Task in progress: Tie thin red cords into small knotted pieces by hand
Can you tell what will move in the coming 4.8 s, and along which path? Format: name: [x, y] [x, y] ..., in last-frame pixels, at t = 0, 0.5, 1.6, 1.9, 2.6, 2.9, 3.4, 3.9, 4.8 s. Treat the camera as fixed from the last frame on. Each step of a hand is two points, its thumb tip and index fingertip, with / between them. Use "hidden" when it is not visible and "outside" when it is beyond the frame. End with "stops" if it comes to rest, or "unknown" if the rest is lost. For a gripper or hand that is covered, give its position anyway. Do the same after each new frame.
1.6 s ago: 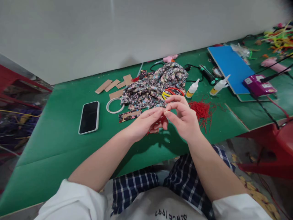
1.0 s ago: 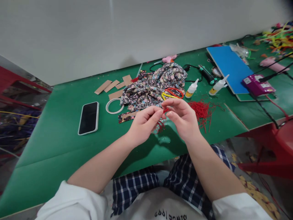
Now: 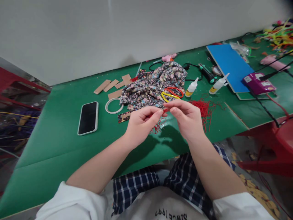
thin red cord: [163, 115] [163, 115] [167, 111] [166, 116] [162, 110] [161, 110] [161, 114] [166, 113] [170, 110]
left hand: [163, 112]/[165, 116] [163, 112]/[164, 116] [163, 112]/[164, 117] [165, 111]/[168, 101] [162, 110]/[162, 113] [160, 111]/[161, 112] [161, 114]/[161, 113] [164, 114]/[163, 119] [165, 117]/[166, 121]
right hand: [169, 108]/[166, 105] [164, 114]/[164, 111] [182, 96]/[181, 98] [166, 106]/[166, 109] [165, 105]/[162, 107] [161, 115]/[160, 108] [162, 112]/[163, 110] [162, 117]/[163, 107] [181, 96]/[182, 99]

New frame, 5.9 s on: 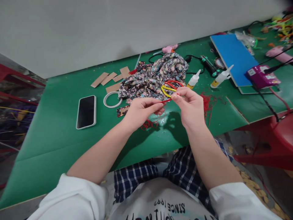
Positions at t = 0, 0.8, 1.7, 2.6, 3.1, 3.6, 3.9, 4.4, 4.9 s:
thin red cord: [166, 102] [162, 103] [170, 106] [164, 111] [162, 114] [164, 113] [161, 114] stops
left hand: [165, 104]/[164, 105] [148, 111]/[146, 112] [154, 124]/[154, 121] [157, 103]/[156, 98] [151, 97]/[152, 94] [150, 101]/[155, 101] [158, 98]/[160, 101] [155, 97]/[155, 99] [153, 98]/[154, 103]
right hand: [171, 95]/[174, 97] [180, 91]/[183, 95] [178, 92]/[180, 95] [163, 103]/[167, 104] [161, 105]/[165, 106] [164, 101]/[167, 101] [159, 107]/[162, 107] [158, 109]/[161, 110] [160, 106]/[164, 106]

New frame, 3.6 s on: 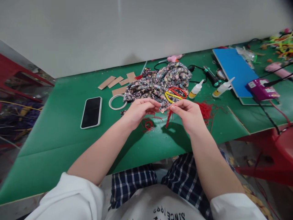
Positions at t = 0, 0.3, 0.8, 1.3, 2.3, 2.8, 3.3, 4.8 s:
left hand: [155, 106]/[160, 107] [164, 104]/[165, 107] [161, 103]/[160, 104] [160, 104]/[160, 108] [160, 104]/[161, 107] [165, 110]/[165, 113] [164, 110]/[163, 111] [166, 113]/[165, 115]
right hand: [169, 106]/[172, 107] [164, 112]/[167, 113] [163, 115]/[166, 115] [165, 112]/[169, 112] [169, 110]/[172, 110] [167, 111]/[169, 112] [165, 115]/[168, 114] [164, 116]/[167, 117]

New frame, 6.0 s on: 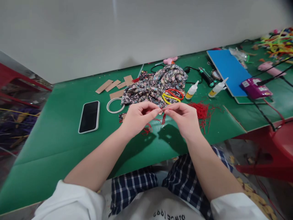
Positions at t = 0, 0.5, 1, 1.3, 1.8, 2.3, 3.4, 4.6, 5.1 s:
left hand: [161, 110]/[160, 112] [161, 114]/[163, 116] [161, 115]/[163, 116] [161, 115]/[162, 117] [163, 114]/[163, 115] [162, 114]/[162, 115] [162, 113]/[162, 114] [163, 116]/[164, 116] [166, 116]/[166, 120]
right hand: [164, 112]/[166, 111] [162, 114]/[165, 112] [164, 114]/[166, 112] [163, 115]/[164, 114] [166, 111]/[167, 113] [165, 111]/[166, 112] [164, 112]/[166, 110] [164, 115]/[165, 115] [171, 104]/[171, 106]

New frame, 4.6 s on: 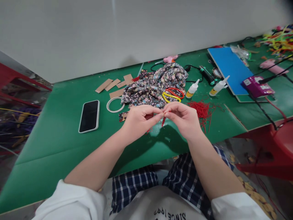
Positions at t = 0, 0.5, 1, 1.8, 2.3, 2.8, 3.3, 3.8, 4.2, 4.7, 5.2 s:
thin red cord: [163, 121] [168, 115] [171, 113] [172, 111] [174, 109] [169, 113] [166, 117] [165, 113] [167, 111] [169, 112] [169, 114]
left hand: [163, 115]/[164, 115] [166, 115]/[166, 119] [163, 111]/[167, 119] [164, 114]/[166, 120] [162, 110]/[163, 114] [165, 110]/[167, 107] [166, 110]/[172, 115] [166, 110]/[166, 117] [165, 111]/[165, 120] [166, 115]/[169, 118] [166, 114]/[169, 122]
right hand: [164, 114]/[165, 115] [171, 103]/[171, 105] [174, 100]/[174, 102] [175, 99]/[176, 101] [178, 98]/[179, 100] [172, 102]/[172, 104] [166, 108]/[167, 110] [164, 110]/[165, 111] [166, 115]/[164, 104] [172, 112]/[169, 109] [173, 113]/[168, 109]

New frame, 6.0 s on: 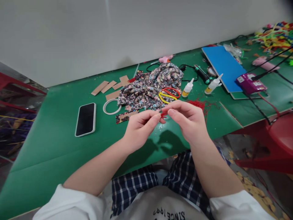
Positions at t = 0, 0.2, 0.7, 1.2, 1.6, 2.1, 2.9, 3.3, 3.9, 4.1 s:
thin red cord: [164, 114] [163, 114] [161, 112] [161, 113] [161, 113] [161, 111] [159, 114] [159, 112] stops
left hand: [160, 115]/[164, 122] [160, 115]/[164, 121] [158, 115]/[162, 118] [158, 115]/[163, 116] [158, 115]/[163, 115] [159, 114]/[162, 116] [157, 114]/[160, 117] [156, 114]/[159, 115] stops
right hand: [168, 111]/[164, 111] [165, 113]/[163, 114] [160, 117]/[160, 112] [164, 114]/[161, 112] [164, 112]/[162, 113] [165, 110]/[164, 110] [161, 114]/[159, 108] stops

